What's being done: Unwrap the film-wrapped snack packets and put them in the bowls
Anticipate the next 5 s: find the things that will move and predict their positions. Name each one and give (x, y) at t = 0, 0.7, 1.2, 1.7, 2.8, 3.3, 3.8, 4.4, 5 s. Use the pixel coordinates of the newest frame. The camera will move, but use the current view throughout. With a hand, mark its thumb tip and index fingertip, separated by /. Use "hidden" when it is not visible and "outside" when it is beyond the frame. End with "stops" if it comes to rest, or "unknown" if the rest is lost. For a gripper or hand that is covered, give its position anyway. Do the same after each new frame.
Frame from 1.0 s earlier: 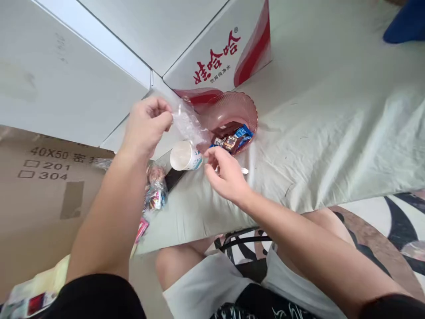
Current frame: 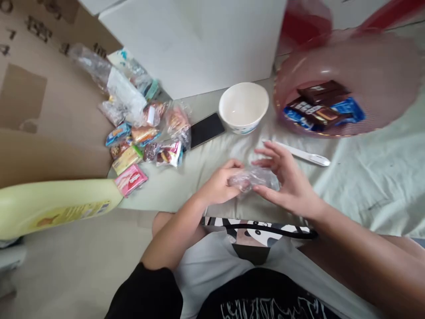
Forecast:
crumpled clear plastic film: (254, 181) (243, 139) hidden hidden hidden hidden hidden hidden hidden
brown cocoa snack packets: (152, 152) (152, 152) (152, 152) (154, 136) (244, 163) (230, 156) (233, 162) (236, 169) (261, 153)
clear plastic film sheet: hidden (157, 152) (157, 152) (159, 138) (247, 167) (240, 154) (237, 162) (223, 160) (234, 151)
white craft knife: (299, 154) (299, 154) (299, 154) hidden (277, 143) (253, 166) (283, 148) (293, 150) (293, 150)
left hand: (251, 187)/(249, 181) (213, 157)/(224, 158) unknown
right hand: (253, 186)/(256, 153) (236, 139)/(229, 139) (160, 142)/(157, 131) (145, 155)/(140, 137) (283, 156)/(277, 146) (261, 168)/(249, 158) (284, 152)/(277, 145) (263, 173)/(247, 169) (291, 155)/(284, 136)

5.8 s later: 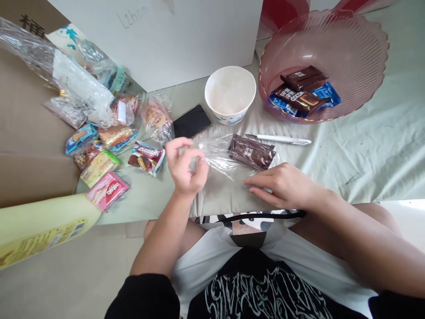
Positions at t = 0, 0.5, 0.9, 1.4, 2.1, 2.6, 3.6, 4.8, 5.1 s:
brown cocoa snack packets: (252, 152) (243, 153) (251, 169) (291, 145) (308, 82) stops
clear plastic film sheet: (222, 156) (216, 154) (209, 168) (200, 183) (202, 197) (222, 177) (220, 164) (247, 185) (241, 189)
left hand: (203, 156)/(199, 158) (234, 166)/(229, 175) (195, 164)/(209, 185) (133, 155)/(153, 167) (167, 193)/(182, 204) (189, 157)/(188, 165) (163, 143)/(179, 150) (208, 162)/(214, 155) (212, 155)/(218, 159)
right hand: (252, 188)/(246, 189) (248, 170)/(241, 152) (244, 174)/(238, 157) (306, 122)/(279, 123) (237, 199)/(229, 147) (258, 154)/(252, 153) (268, 147)/(267, 158) (265, 143)/(258, 145) (241, 182)/(231, 154)

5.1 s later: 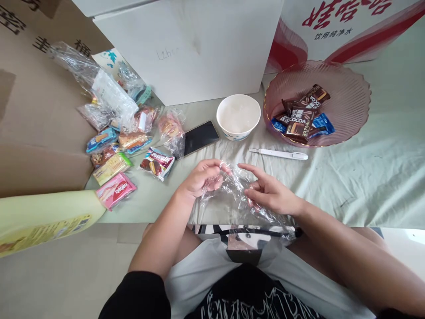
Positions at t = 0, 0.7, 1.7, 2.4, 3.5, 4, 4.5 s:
clear plastic film sheet: (242, 199) (239, 170) (239, 173) (238, 175) (235, 184) (238, 189) (238, 189)
left hand: (220, 166)/(224, 170) (226, 165)/(212, 145) (230, 174)/(232, 161) (228, 168)/(227, 169) (224, 168)/(222, 175) stops
right hand: (242, 193)/(235, 167) (257, 168)/(275, 136) (256, 171)/(248, 161) (254, 173)/(250, 174) (249, 179)/(245, 182) (252, 175)/(249, 183) (250, 177)/(246, 179)

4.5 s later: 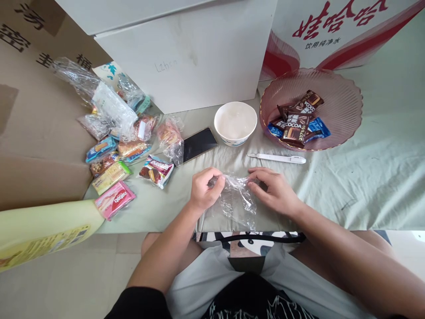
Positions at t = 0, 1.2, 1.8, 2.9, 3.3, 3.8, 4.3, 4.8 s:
left hand: (224, 176)/(221, 184) (227, 176)/(225, 180) (226, 176)/(225, 178) (228, 178)/(226, 182) (228, 179)/(227, 183) (228, 179)/(228, 183) stops
right hand: (249, 182)/(246, 185) (249, 185)/(247, 187) (247, 189)/(247, 187) (256, 181)/(255, 181) (257, 179)/(256, 180) (254, 183)/(252, 184) (251, 186)/(249, 188) (250, 187)/(247, 189)

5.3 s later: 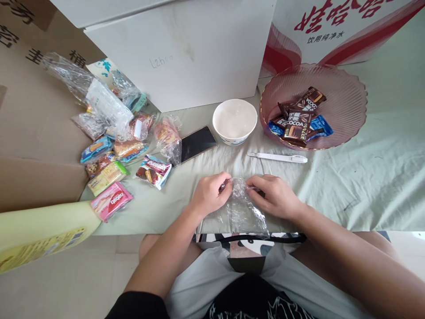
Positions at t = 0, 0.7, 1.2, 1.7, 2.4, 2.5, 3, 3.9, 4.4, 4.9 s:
clear plastic film sheet: (240, 203) (239, 203) (244, 196) (233, 190) (237, 177) (238, 177) (236, 174) (206, 152) (223, 135) (238, 122)
white craft knife: (279, 157) (279, 157) (279, 157) (279, 157) (279, 157) (279, 157) (279, 157) (279, 157) (279, 157) (261, 155)
film-wrapped blue, white and maroon snack packet: (153, 172) (153, 172) (153, 172) (153, 172) (153, 172) (153, 172) (153, 172) (153, 172) (158, 176) (162, 180)
left hand: (230, 183)/(230, 186) (230, 182)/(231, 186) (227, 179)/(225, 183) (215, 167)/(211, 171) (225, 173)/(222, 172) (222, 173)/(220, 172) (207, 169)/(206, 181) (208, 154)/(196, 159) (246, 131)/(248, 132) (169, 186)/(154, 162)
right hand: (248, 188)/(245, 191) (248, 189)/(246, 190) (258, 177)/(255, 181) (250, 190)/(251, 183) (249, 181)/(255, 183) (253, 178)/(258, 178) (258, 177)/(263, 182) (266, 172)/(264, 170) (276, 168)/(272, 167) (277, 171)/(268, 160)

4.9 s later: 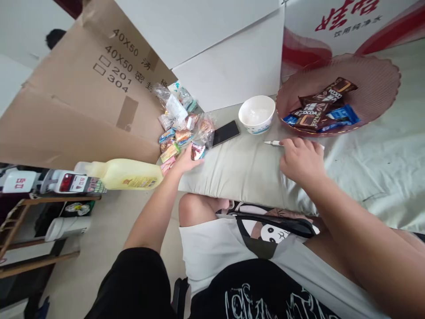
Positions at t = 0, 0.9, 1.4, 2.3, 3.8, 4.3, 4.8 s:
white craft knife: (278, 143) (269, 153) (283, 142) stops
film-wrapped blue, white and maroon snack packet: (197, 152) (226, 138) (239, 156) (239, 156) (237, 144) (243, 153) (244, 157)
left hand: (202, 159)/(194, 143) (219, 139)/(235, 142) (234, 154)/(245, 148) (237, 154)/(245, 153) (229, 149)/(232, 143) (234, 154)/(239, 149) (242, 167)/(250, 147)
right hand: (285, 153)/(279, 145) (272, 153)/(262, 147) (250, 166)/(243, 150) (251, 162)/(245, 158) (258, 162)/(252, 164) (257, 159)/(257, 149) (245, 172)/(239, 160)

